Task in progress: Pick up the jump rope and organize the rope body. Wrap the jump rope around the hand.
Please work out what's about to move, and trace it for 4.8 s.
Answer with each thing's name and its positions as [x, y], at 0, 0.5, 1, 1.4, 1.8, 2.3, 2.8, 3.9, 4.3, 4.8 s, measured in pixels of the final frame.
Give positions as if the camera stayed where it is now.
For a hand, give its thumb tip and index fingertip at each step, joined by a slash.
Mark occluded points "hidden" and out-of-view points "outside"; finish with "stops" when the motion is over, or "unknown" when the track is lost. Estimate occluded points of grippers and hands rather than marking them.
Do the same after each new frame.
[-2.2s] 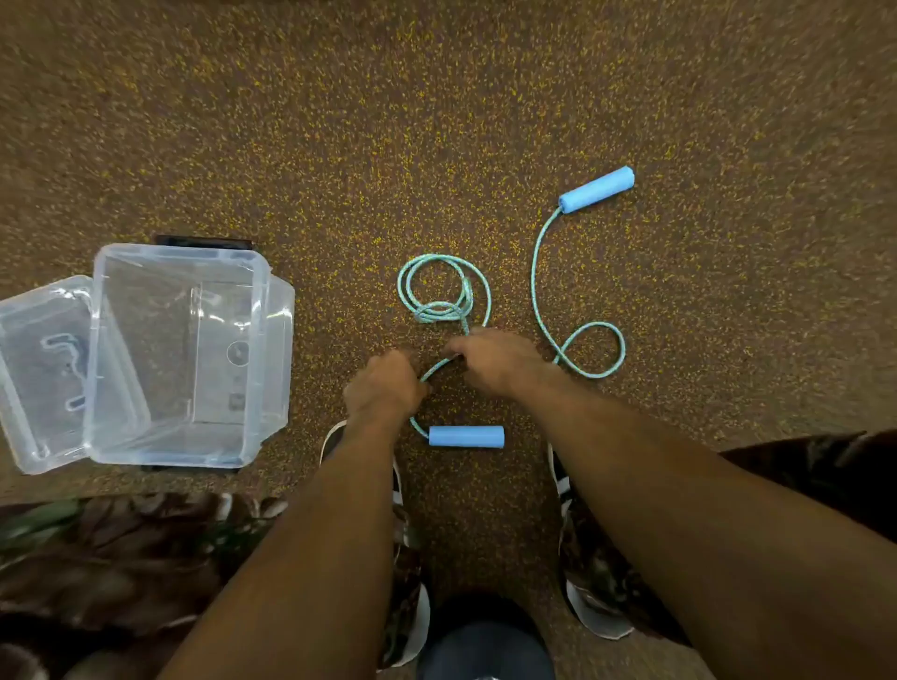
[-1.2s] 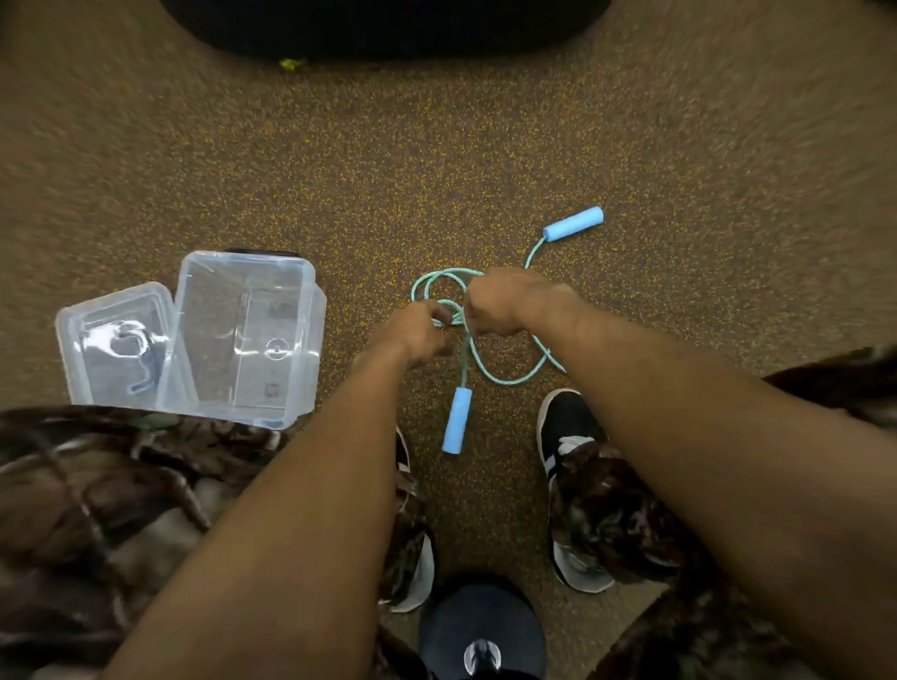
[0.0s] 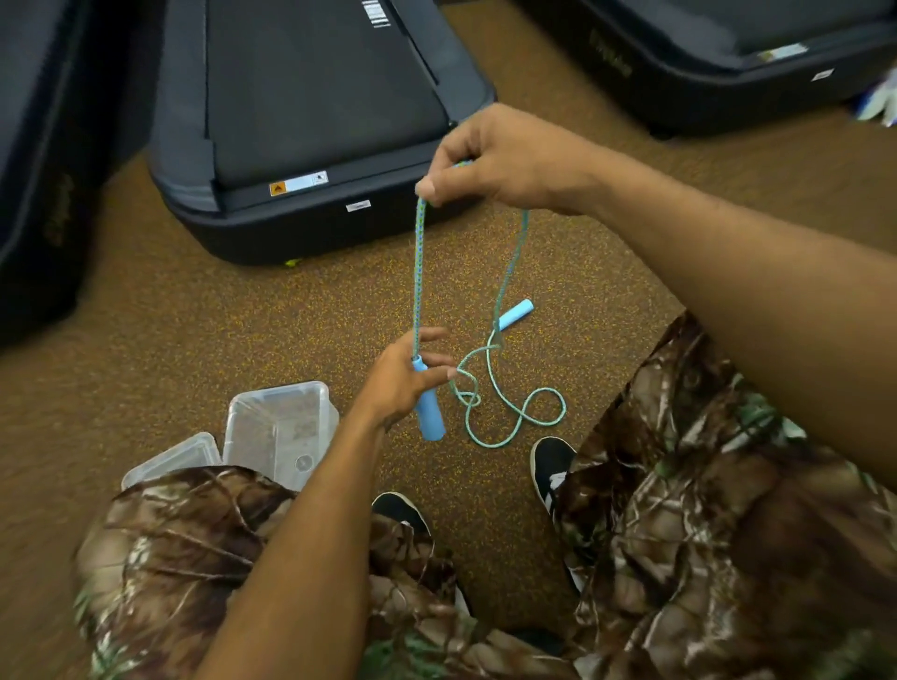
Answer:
green jump rope with blue handles: [493, 336] [411, 306] [438, 261] [406, 242] [367, 284] [360, 255] [389, 264] [389, 260] [437, 267] [410, 269]
left hand: [454, 376]/[447, 338] [399, 281]/[449, 310] [437, 186]/[479, 181] [393, 141]/[442, 133] [354, 132]/[418, 139] [327, 108]/[377, 100] [307, 109]/[366, 103] [404, 173]/[460, 211] [412, 192]/[465, 212] [434, 217]/[457, 162]
right hand: [422, 195]/[433, 205] [482, 113]/[486, 138] outside/[456, 15] outside [488, 15]/[483, 51] [459, 170]/[447, 183] [444, 281]/[427, 283] [398, 190]/[400, 190] [397, 122]/[412, 158] [416, 123]/[398, 138]

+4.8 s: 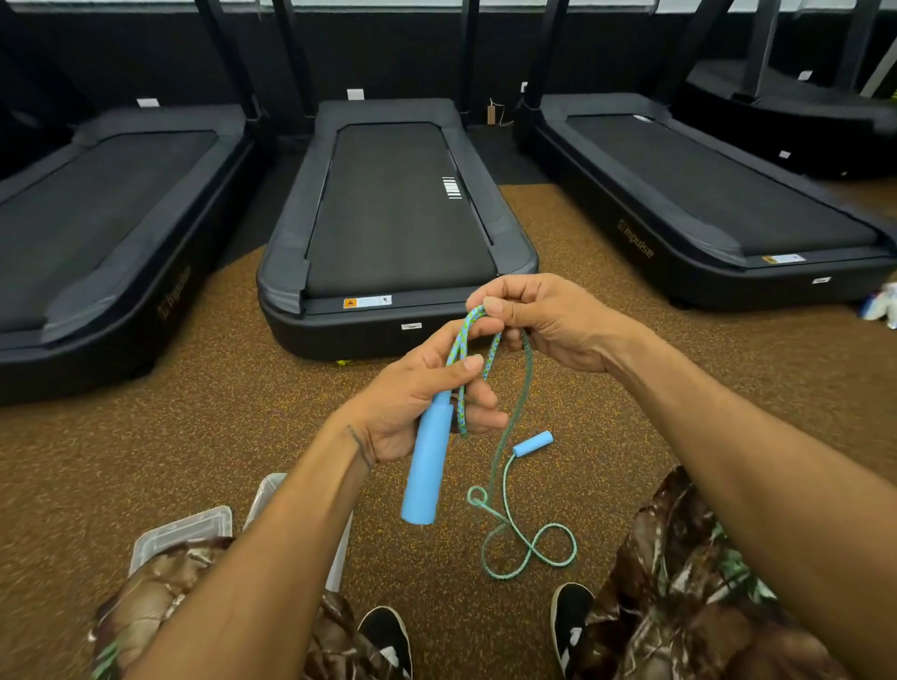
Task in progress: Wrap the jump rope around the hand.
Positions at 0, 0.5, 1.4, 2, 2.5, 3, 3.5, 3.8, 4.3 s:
green jump rope with blue handles: [462, 400] [486, 385] [445, 342] [433, 377] [455, 409] [456, 400] [485, 403] stops
left hand: [486, 367]/[507, 334] [469, 329]/[504, 321] [403, 263]/[432, 267] [422, 308]/[443, 325] [466, 346]/[483, 362] [472, 364]/[494, 365] [470, 357]/[488, 373] [470, 360]/[484, 379] [477, 367]/[507, 364]
right hand: [484, 307]/[470, 313] [479, 301]/[468, 312] [489, 374]/[480, 399] [456, 426]/[468, 434] [460, 391]/[478, 366] [463, 361]/[465, 353] [477, 327]/[483, 327] [480, 315]/[484, 315] [476, 323]/[485, 335]

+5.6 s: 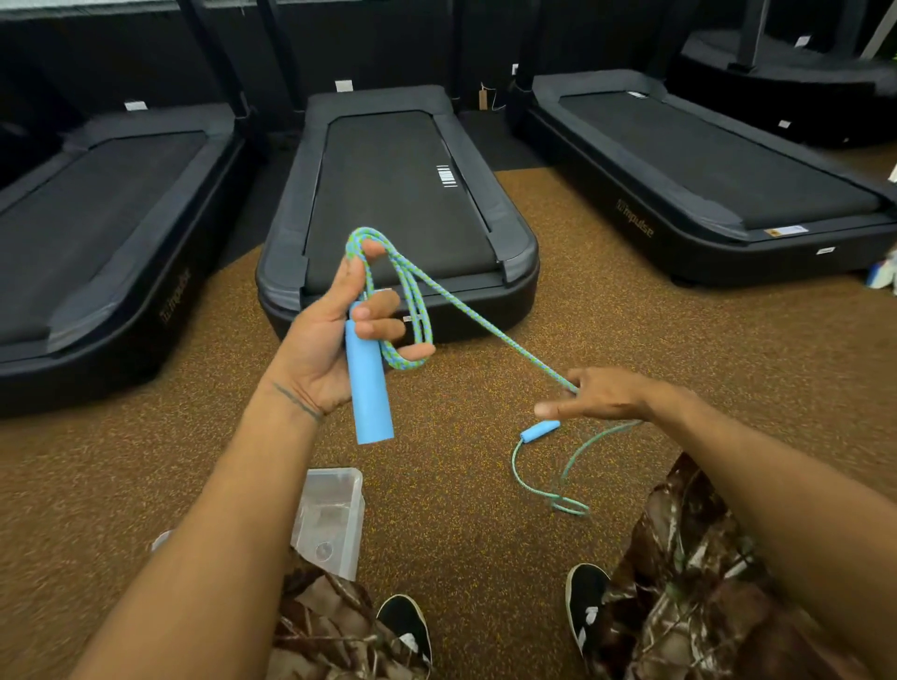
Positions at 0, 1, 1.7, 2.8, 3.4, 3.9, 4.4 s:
green jump rope with blue handles: [413, 311] [460, 348] [443, 387] [446, 409] [467, 394] [474, 390] [477, 383]
left hand: [366, 262]/[385, 251] [429, 296]/[448, 289] [433, 326]/[453, 333] [466, 367]/[484, 350] [477, 356]/[499, 373] [473, 355]/[499, 352] [471, 347]/[486, 360]
right hand: [531, 408]/[557, 404] [503, 406]/[494, 423] [466, 423]/[460, 421] [461, 430]/[457, 388] [473, 362]/[462, 356] [476, 327]/[472, 352] [477, 304]/[481, 327]

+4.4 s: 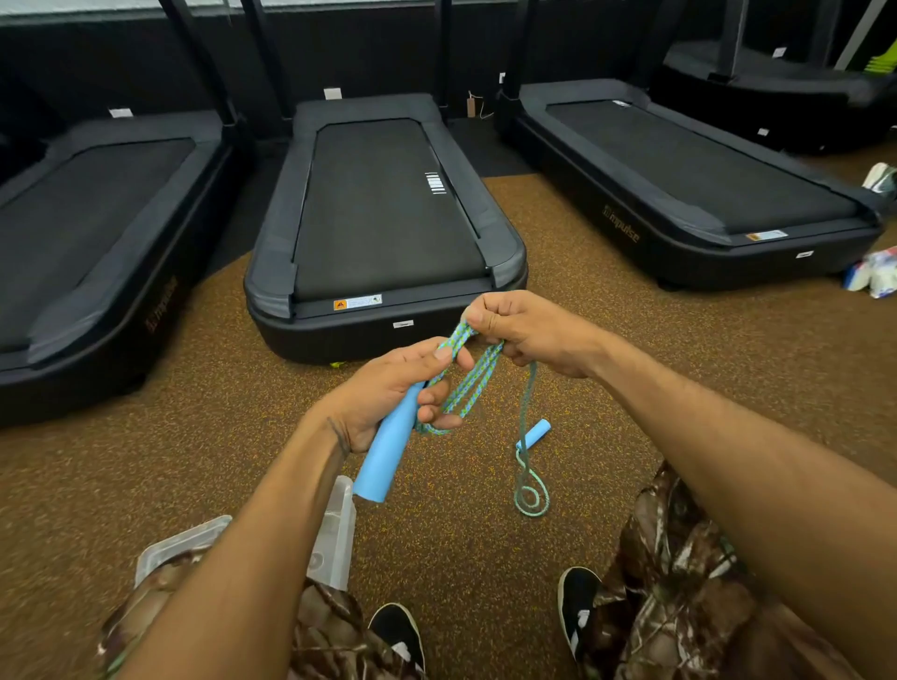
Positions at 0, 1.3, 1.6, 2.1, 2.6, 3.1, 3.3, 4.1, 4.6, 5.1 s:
green jump rope with blue handles: [465, 388] [454, 369] [436, 352] [419, 374] [437, 410] [456, 409] [459, 407] [459, 401] [453, 388] [456, 375]
left hand: [459, 353]/[474, 366] [442, 319]/[470, 294] [418, 297]/[441, 277] [395, 303]/[414, 285] [445, 358]/[461, 346] [457, 371]/[474, 359] [462, 370]/[477, 357] [465, 363]/[488, 354] [450, 331]/[478, 326] [454, 310]/[481, 295]
right hand: [464, 310]/[469, 333] [479, 328]/[473, 356] [472, 385]/[473, 402] [461, 432]/[446, 444] [451, 410]/[457, 415] [461, 363]/[472, 359] [471, 347]/[478, 351] [478, 340]/[466, 355] [477, 328]/[457, 328] [481, 333]/[455, 343]

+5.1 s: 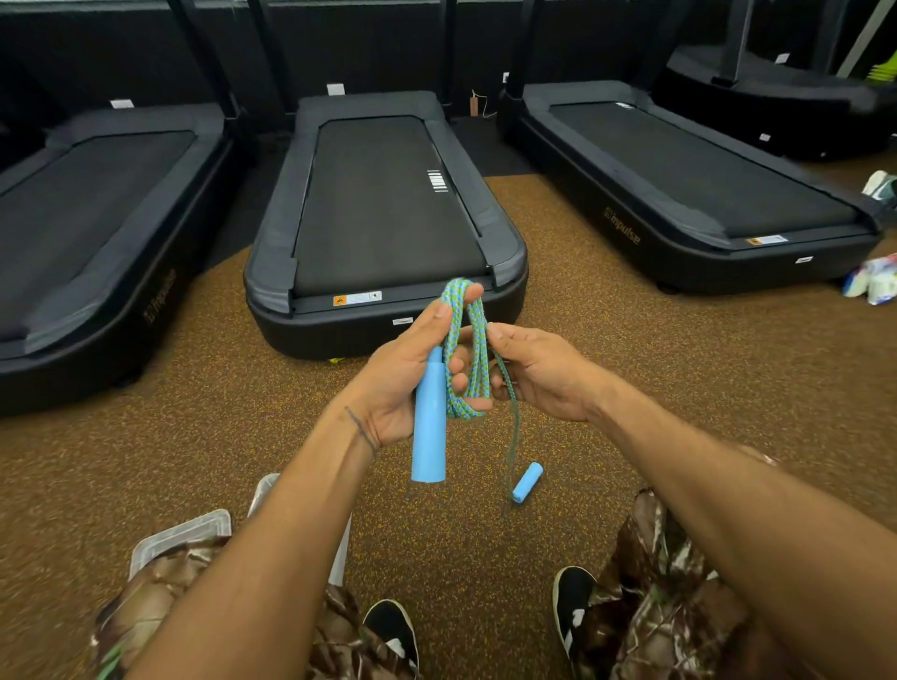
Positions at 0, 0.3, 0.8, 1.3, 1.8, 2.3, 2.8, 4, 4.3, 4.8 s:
green jump rope with blue handles: [457, 372] [454, 351] [437, 332] [425, 384] [435, 407] [451, 406] [455, 409] [459, 410] [460, 387] [443, 355]
left hand: [457, 306]/[483, 291] [452, 286]/[479, 273] [428, 268]/[451, 255] [432, 327]/[454, 316] [456, 348]/[475, 346] [469, 357]/[489, 353] [470, 359]/[493, 366] [474, 354]/[494, 350] [462, 322]/[491, 338] [416, 281]/[445, 267]
right hand: [482, 330]/[456, 339] [479, 352]/[453, 358] [456, 435]/[446, 418] [438, 430]/[451, 436] [444, 379]/[448, 366] [463, 351]/[453, 332] [472, 343]/[468, 354] [473, 312]/[475, 335] [495, 288]/[457, 333] [469, 370]/[447, 381]

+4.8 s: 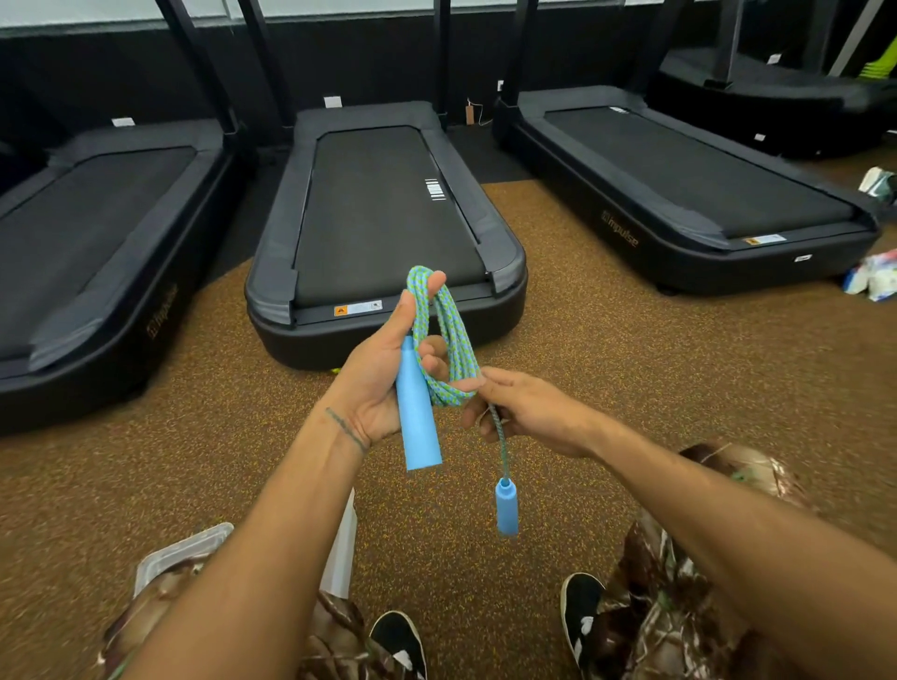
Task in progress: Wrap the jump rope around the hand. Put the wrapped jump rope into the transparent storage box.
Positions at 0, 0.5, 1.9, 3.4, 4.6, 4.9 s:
green jump rope with blue handles: [443, 365] [423, 366] [442, 447] [361, 397] [293, 533] [299, 536]
left hand: [415, 291]/[444, 277] [398, 296]/[418, 282] [465, 402]/[478, 410] [336, 411]/[351, 354] [272, 544]/[259, 514] [282, 547]/[269, 525]
right hand: [470, 378]/[448, 389] [444, 433]/[463, 450] [461, 433]/[457, 392] [370, 350]/[375, 367] [294, 502]/[293, 496] [298, 504]/[293, 500]

